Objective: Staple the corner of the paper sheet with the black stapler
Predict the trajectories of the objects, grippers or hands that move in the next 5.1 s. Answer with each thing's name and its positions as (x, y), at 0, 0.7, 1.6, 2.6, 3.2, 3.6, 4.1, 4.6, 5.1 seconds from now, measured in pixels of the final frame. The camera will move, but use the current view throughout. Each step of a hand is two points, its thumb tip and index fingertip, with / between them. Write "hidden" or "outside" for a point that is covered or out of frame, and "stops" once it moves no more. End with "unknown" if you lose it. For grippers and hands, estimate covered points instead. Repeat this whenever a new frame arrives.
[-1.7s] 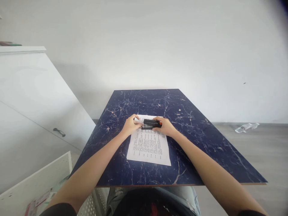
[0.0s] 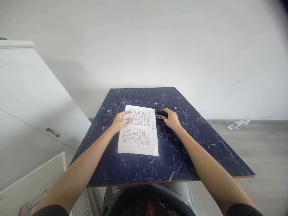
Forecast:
black stapler: (162, 115) (161, 117) (156, 119) (156, 120) stops
printed paper sheet: (139, 130) (141, 146) (143, 154) (136, 154) stops
left hand: (131, 119)/(131, 113) (135, 121)/(130, 116) (142, 128)/(145, 123) (135, 129)/(149, 127) (135, 131)/(149, 129) (136, 130)/(149, 128) (135, 130)/(150, 127) (134, 129)/(149, 127) (133, 130)/(149, 127)
right hand: (163, 116)/(162, 112) (159, 118)/(160, 115) (154, 120)/(154, 118) (156, 122)/(154, 119) (155, 122)/(156, 121) (155, 122)/(154, 120) (155, 122)/(155, 120) (151, 106)/(152, 113) (147, 110)/(149, 114)

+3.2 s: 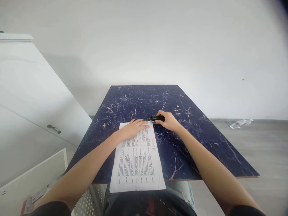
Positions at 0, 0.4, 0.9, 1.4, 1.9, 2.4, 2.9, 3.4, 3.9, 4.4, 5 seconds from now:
black stapler: (158, 119) (158, 119) (158, 120) (157, 120) (159, 120) (160, 120) (160, 120) (158, 120) (164, 118) (151, 117) (138, 132)
left hand: (136, 129)/(150, 127) (137, 129)/(150, 126) (136, 128)/(151, 125) (135, 128)/(151, 125) (134, 128)/(151, 126) (135, 129)/(150, 128) (134, 129)/(150, 128) (135, 129)/(150, 128) (134, 129)/(150, 127) (127, 116)/(134, 115) (121, 116)/(126, 115)
right hand: (157, 120)/(158, 119) (157, 121)/(156, 119) (157, 121)/(156, 119) (153, 104)/(153, 111) (149, 108)/(150, 112) (149, 112)/(150, 113) (149, 108)/(149, 113) (158, 124)/(159, 122) (165, 120)/(166, 120) (151, 120)/(153, 119) (142, 139)/(137, 130)

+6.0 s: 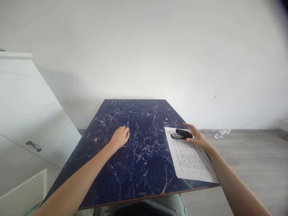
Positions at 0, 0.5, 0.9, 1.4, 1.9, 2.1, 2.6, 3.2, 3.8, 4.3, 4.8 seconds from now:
black stapler: (182, 134) (182, 135) (182, 135) (181, 134) (173, 135) (169, 135) (173, 134) (131, 136) (116, 137) stops
printed paper sheet: (188, 154) (189, 154) (189, 154) (189, 154) (179, 155) (175, 156) (179, 153) (131, 156) (114, 160) stops
left hand: (129, 133)/(128, 134) (131, 135)/(133, 135) (131, 136)/(133, 136) (139, 143)/(141, 144) (164, 197)/(165, 195) (162, 197)/(164, 196) (161, 193)/(163, 192) (108, 118)/(109, 117) (102, 123)/(103, 123) stops
right hand: (186, 138)/(184, 124) (140, 139)/(141, 142) (138, 140)/(138, 144) (177, 136)/(179, 129) (174, 143)/(176, 129) (171, 142)/(171, 129) (177, 138)/(177, 133) (134, 141)/(136, 136) (159, 118)/(158, 116) (144, 118)/(143, 117) (116, 124)/(115, 122)

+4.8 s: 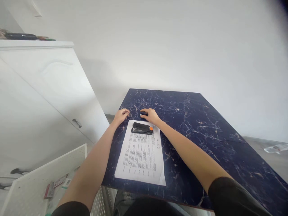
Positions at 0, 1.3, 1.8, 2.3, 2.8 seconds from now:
black stapler: (142, 129) (147, 125) (157, 125) stops
left hand: (129, 114)/(130, 114) (121, 113)/(125, 112) (135, 118)/(145, 117) (134, 118)/(143, 115) (135, 119)/(138, 119)
right hand: (142, 115)/(141, 112) (149, 128)/(149, 123) (169, 131)/(164, 125) (168, 134)/(159, 131) (167, 130)/(163, 125)

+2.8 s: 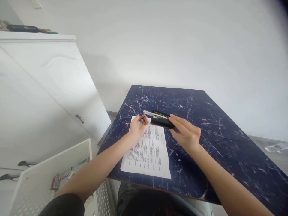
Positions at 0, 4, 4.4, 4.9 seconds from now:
black stapler: (162, 120) (150, 139) stops
left hand: (139, 114)/(142, 114) (91, 162)/(93, 158) (89, 162)/(91, 158) (85, 161)/(87, 160)
right hand: (173, 125)/(169, 119) (137, 130)/(138, 129) (142, 132)/(143, 130) (146, 133)/(146, 130)

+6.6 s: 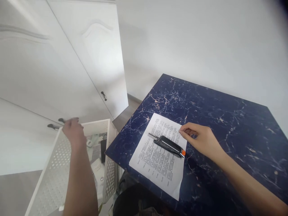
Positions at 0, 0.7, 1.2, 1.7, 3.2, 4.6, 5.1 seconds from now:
black stapler: (170, 146) (170, 146) (170, 146) (170, 146) (170, 137) (179, 134) (179, 134)
strip of staples: hidden hidden (162, 105) (160, 107) (160, 112) (166, 128) (165, 129)
left hand: (80, 115)/(82, 114) (167, 106)/(168, 105) (158, 106)/(162, 104) (161, 107)/(163, 107) (165, 117)/(166, 114) (167, 132)/(167, 129) (166, 133)/(166, 130)
right hand: (182, 132)/(181, 133) (192, 118)/(190, 119) (190, 119)/(188, 119) (187, 120)/(184, 121) (176, 143)/(175, 137) (182, 140)/(183, 135) (182, 140)/(183, 135)

